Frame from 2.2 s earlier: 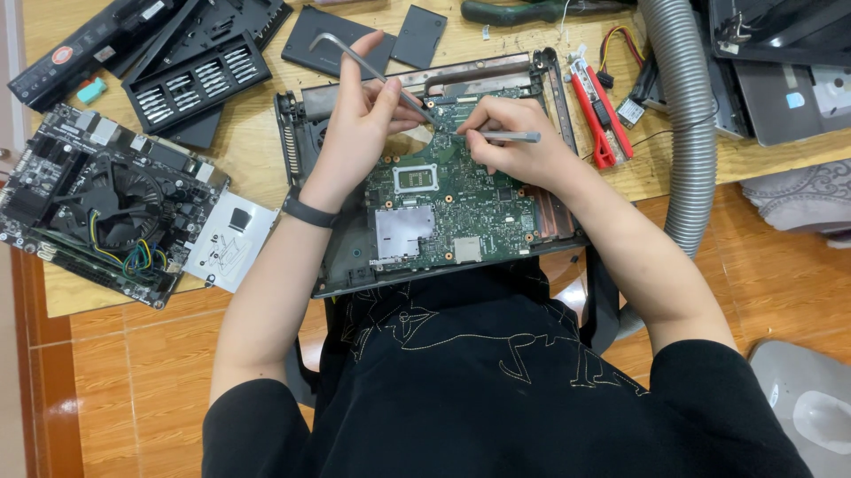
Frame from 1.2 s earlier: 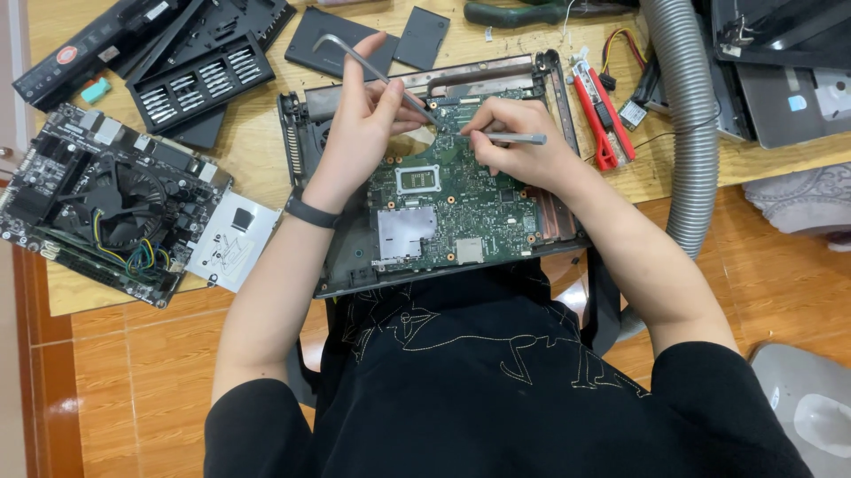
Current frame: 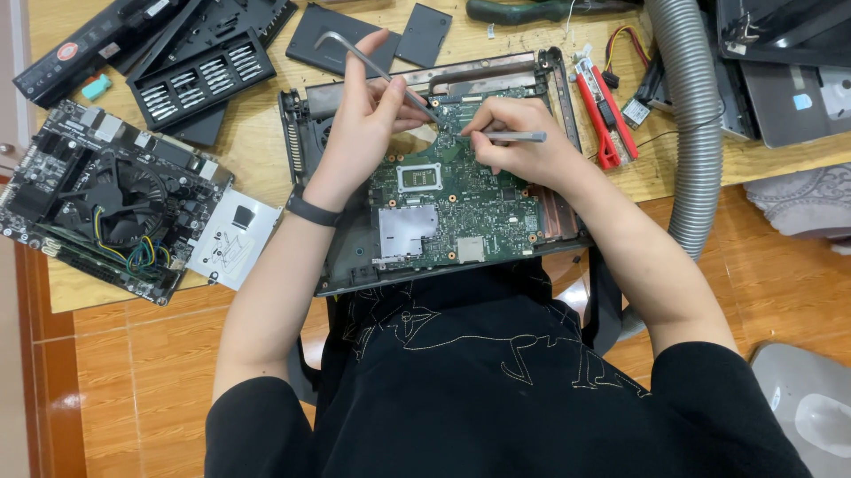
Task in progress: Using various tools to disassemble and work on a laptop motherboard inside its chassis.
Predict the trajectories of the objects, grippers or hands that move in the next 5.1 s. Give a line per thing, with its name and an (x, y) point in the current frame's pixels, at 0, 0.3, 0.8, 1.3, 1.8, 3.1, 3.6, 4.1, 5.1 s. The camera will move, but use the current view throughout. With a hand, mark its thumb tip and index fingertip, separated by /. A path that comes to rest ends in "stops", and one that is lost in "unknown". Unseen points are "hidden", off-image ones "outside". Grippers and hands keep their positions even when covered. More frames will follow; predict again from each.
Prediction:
left hand: (399, 80)/(384, 33) (399, 81)/(384, 34) (399, 83)/(383, 35) (399, 84)/(382, 37) (401, 88)/(382, 41) (402, 87)/(387, 39) (403, 87)/(386, 39) (404, 86)/(384, 39) (411, 98)/(385, 41)

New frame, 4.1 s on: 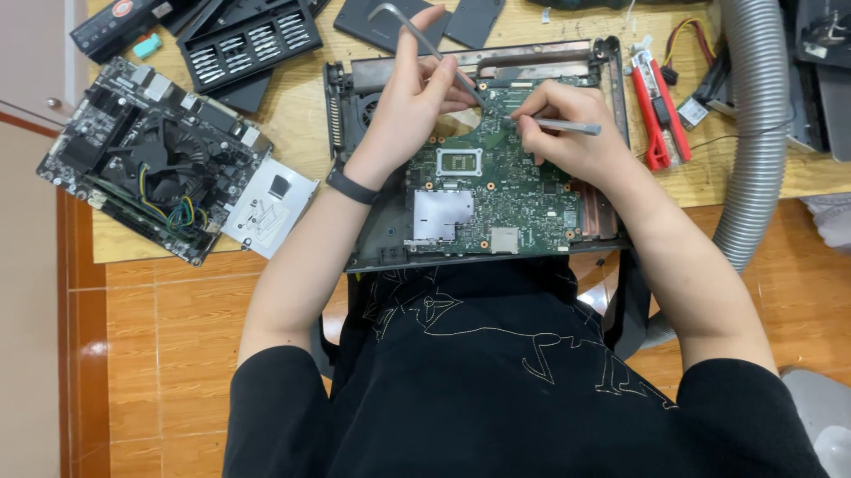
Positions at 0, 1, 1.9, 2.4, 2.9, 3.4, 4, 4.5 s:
left hand: (452, 61)/(437, 8) (458, 74)/(438, 10) stops

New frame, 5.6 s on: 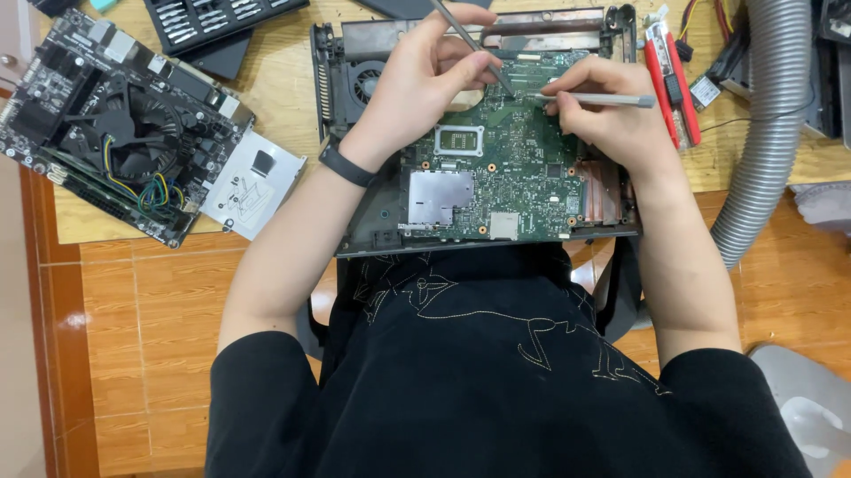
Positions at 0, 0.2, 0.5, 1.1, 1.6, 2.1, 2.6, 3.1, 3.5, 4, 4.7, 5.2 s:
L-shaped metal hex key: (468, 39) (469, 39) (466, 36) (468, 34) (466, 38) (469, 41) (468, 42) (468, 42) (467, 41) (463, 37) (465, 38) (473, 58)
silver precision screwdriver: (596, 98) (595, 101) (598, 99) (600, 99) (587, 104) (594, 107) (593, 105) (591, 108) (589, 110) (590, 107) (614, 103) (599, 121)
left hand: (483, 59)/(490, 19) (483, 59)/(490, 16) (481, 59)/(488, 12) (483, 56)/(487, 0) (481, 56)/(484, 2) (483, 60)/(486, 11) (480, 58)/(484, 6) (480, 60)/(484, 4) (481, 61)/(481, 8) (480, 61)/(482, 5) (481, 59)/(481, 0) (488, 77)/(498, 53)
right hand: (558, 98)/(550, 91) (555, 101)/(548, 93) (557, 97)/(551, 90) (559, 95)/(555, 91) (550, 103)/(545, 96) (555, 100)/(552, 97) (554, 100)/(551, 97) (551, 103)/(549, 97) (550, 106)/(549, 99) (550, 104)/(550, 100) (576, 87)/(572, 91) (561, 119)/(552, 115)

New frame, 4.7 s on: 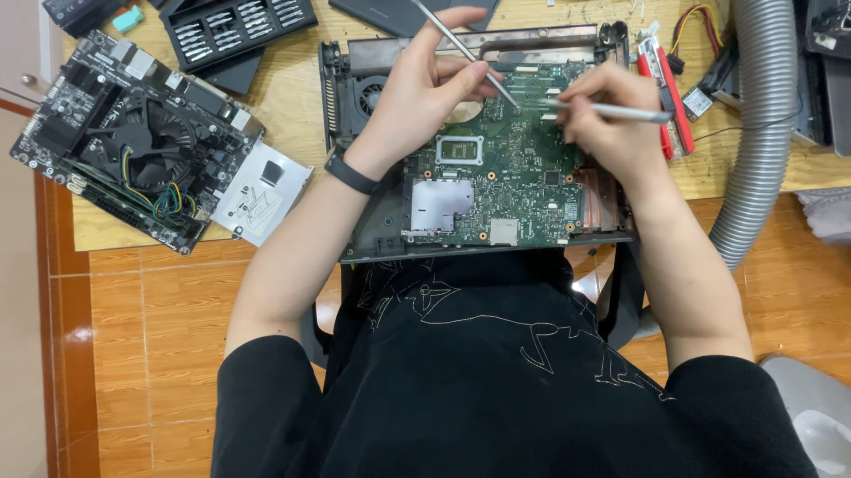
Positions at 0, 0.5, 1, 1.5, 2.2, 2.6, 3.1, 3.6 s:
L-shaped metal hex key: (464, 49) (473, 68) (473, 66) (472, 66) (476, 68) stops
silver precision screwdriver: (610, 110) (596, 128) (588, 132) stops
left hand: (480, 69)/(480, 14) (487, 87)/(497, 63) (486, 83)/(493, 54) (487, 83)/(494, 53) (488, 83)/(495, 52) (489, 88)/(500, 62) stops
right hand: (573, 95)/(570, 99) (559, 126)/(550, 123) (550, 130)/(544, 128) stops

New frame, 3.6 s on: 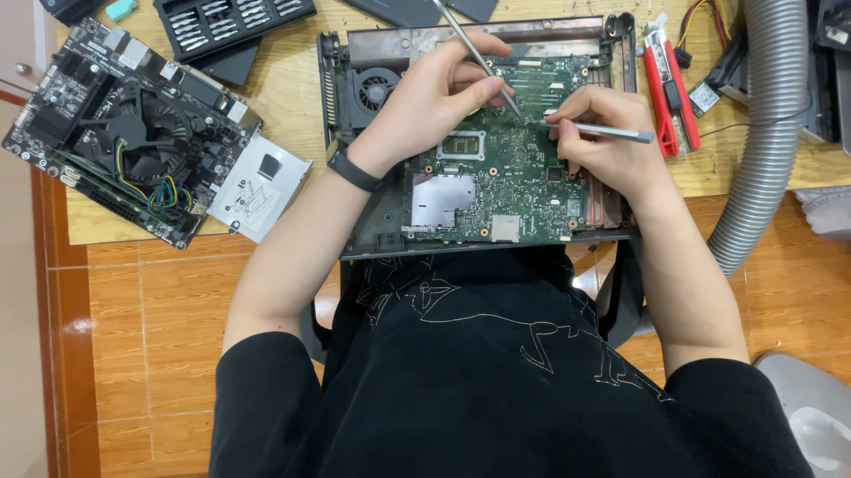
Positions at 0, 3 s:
L-shaped metal hex key: (483, 64) (506, 96)

